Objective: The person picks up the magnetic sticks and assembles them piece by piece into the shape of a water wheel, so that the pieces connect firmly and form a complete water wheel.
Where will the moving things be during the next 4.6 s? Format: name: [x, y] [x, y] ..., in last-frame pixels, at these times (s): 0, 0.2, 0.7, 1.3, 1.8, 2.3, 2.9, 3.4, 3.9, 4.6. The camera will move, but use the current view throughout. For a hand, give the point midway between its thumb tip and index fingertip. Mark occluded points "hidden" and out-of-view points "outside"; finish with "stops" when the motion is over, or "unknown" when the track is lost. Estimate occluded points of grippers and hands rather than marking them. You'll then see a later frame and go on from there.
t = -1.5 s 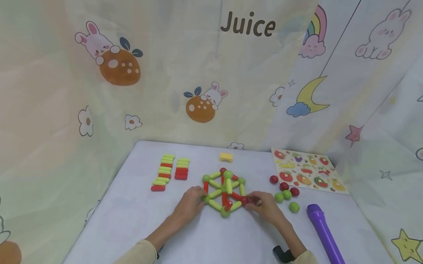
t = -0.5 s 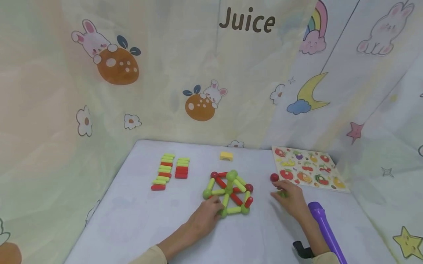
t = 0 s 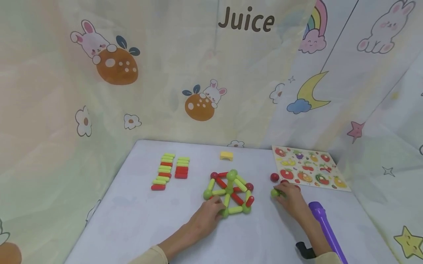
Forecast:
green magnetic ball: [275, 193] [261, 191] [251, 193] stops
right hand: [275, 195] [263, 193] [251, 195] [250, 191] [250, 194] [249, 193] [250, 205] [248, 203] [245, 197] [247, 200]

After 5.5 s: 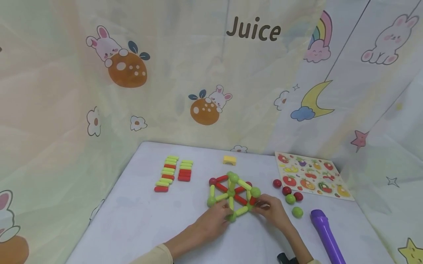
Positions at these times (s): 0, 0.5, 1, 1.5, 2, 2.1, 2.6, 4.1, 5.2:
green magnetic ball: [297, 212] [297, 212] [297, 212] [297, 212] [297, 212] [297, 212] [300, 208] [289, 205] [236, 200]
red magnetic stick: [184, 179] [186, 179] [192, 183] [232, 187] stops
red magnetic stick: [185, 175] [185, 175] [185, 175] [185, 175] [185, 175] [185, 175] [187, 176] [234, 208] [232, 208]
left hand: [231, 219] [184, 182] [196, 187] [232, 193] [237, 192] [236, 193] [190, 181] [238, 212] [238, 211]
right hand: [255, 208] [255, 207] [255, 208] [255, 207] [256, 206] [262, 203] [291, 206] [289, 206] [240, 200]

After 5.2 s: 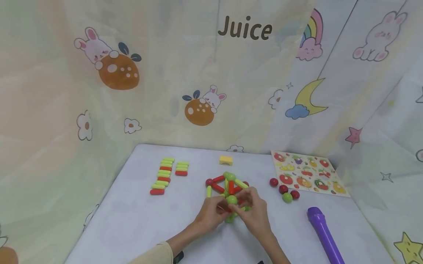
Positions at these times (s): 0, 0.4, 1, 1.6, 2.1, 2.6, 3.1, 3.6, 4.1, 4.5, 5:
green magnetic ball: [252, 191] [252, 191] [252, 192] [254, 186] [255, 182] [255, 182] [255, 181] [256, 181] stops
green magnetic ball: [232, 200] [232, 199] [231, 200] [240, 200] [249, 200] [249, 200] [249, 200] [249, 200] [251, 201] stops
red magnetic stick: [231, 188] [231, 188] [231, 188] [234, 189] [240, 190] [239, 190] [240, 189] [240, 189] [243, 191] stops
red magnetic stick: [228, 209] [229, 209] [230, 210] [239, 211] [248, 209] stops
red magnetic stick: [181, 174] [181, 174] [181, 174] [181, 174] [181, 174] [185, 174] [226, 189] [230, 190] [233, 191] stops
left hand: [234, 211] [234, 206] [209, 205] [216, 214] [209, 196] [186, 180] [228, 191] [233, 187] [236, 186] [237, 186] [185, 169]
right hand: [236, 201] [236, 200] [253, 208] [253, 199] [256, 195] [259, 201] [256, 207] [250, 210] stops

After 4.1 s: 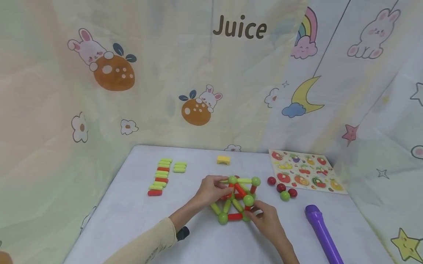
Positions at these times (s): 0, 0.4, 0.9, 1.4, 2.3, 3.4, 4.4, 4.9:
green magnetic ball: [285, 195] [285, 195] [285, 195] [285, 195] [285, 195] [238, 200] [228, 203] [230, 205]
lime green magnetic stick: [180, 170] [180, 170] [183, 170] [186, 179] [225, 210] [225, 210] [226, 212] [228, 214]
left hand: [233, 185] [234, 185] [182, 169] [187, 182] [228, 215] [215, 204] [214, 206] [213, 210]
right hand: [246, 211] [246, 212] [247, 212] [248, 214] [262, 207] [242, 201] [255, 206] [250, 213]

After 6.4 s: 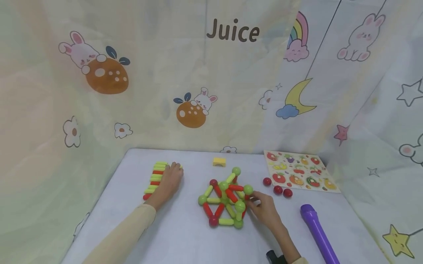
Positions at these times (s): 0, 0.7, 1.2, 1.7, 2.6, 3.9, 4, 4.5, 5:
lime green magnetic stick: [181, 169] [219, 196] stops
lime green magnetic stick: [176, 166] [176, 166] [176, 166] [176, 166] [201, 189] [214, 213] stops
red magnetic ball: [288, 193] [288, 193] [288, 193] [288, 193] [288, 193] [263, 189] [239, 198] [213, 208] [215, 206]
left hand: [180, 176] [222, 196] [224, 189] [219, 185] [203, 190] [217, 216] [218, 216] [219, 215] [214, 224]
right hand: [247, 201] [247, 201] [248, 200] [247, 200] [257, 200] [261, 191] [239, 198] [212, 212] unknown

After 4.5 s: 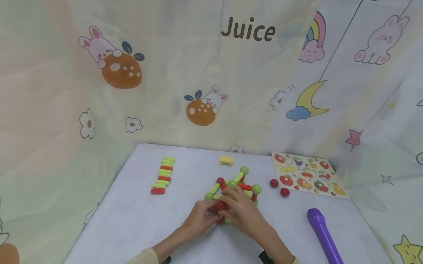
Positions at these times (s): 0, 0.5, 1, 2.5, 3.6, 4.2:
green magnetic ball: [244, 170] [244, 171] [252, 174] [255, 186] [255, 186] [255, 193]
green magnetic ball: [256, 189] [257, 189] [255, 195] [245, 203] [244, 203] [236, 204]
green magnetic ball: [248, 206] [248, 206] [237, 205] [221, 201] [222, 201] [215, 194]
red magnetic stick: [245, 187] [245, 187] [244, 188] [238, 192] [237, 192] [234, 192]
red magnetic stick: [254, 197] [255, 197] [253, 203] [242, 212] [242, 212] [234, 214]
red magnetic stick: [239, 195] [239, 195] [236, 192] [227, 190] [227, 190] [224, 187]
lime green magnetic stick: [246, 215] [246, 215] [235, 213] [218, 210] [219, 210] [212, 203]
lime green magnetic stick: [227, 194] [227, 194] [224, 187] [220, 181] [220, 181] [222, 176]
lime green magnetic stick: [221, 213] [221, 214] [213, 202] [207, 190] hidden [208, 182]
red magnetic ball: [221, 206] [221, 205] [214, 193] [208, 181] [208, 181] [210, 173]
red magnetic stick: [157, 191] [157, 191] [157, 191] [211, 193] [214, 190] [212, 183]
left hand: [226, 214] [220, 222] [214, 211] [213, 195] [218, 192] [208, 192]

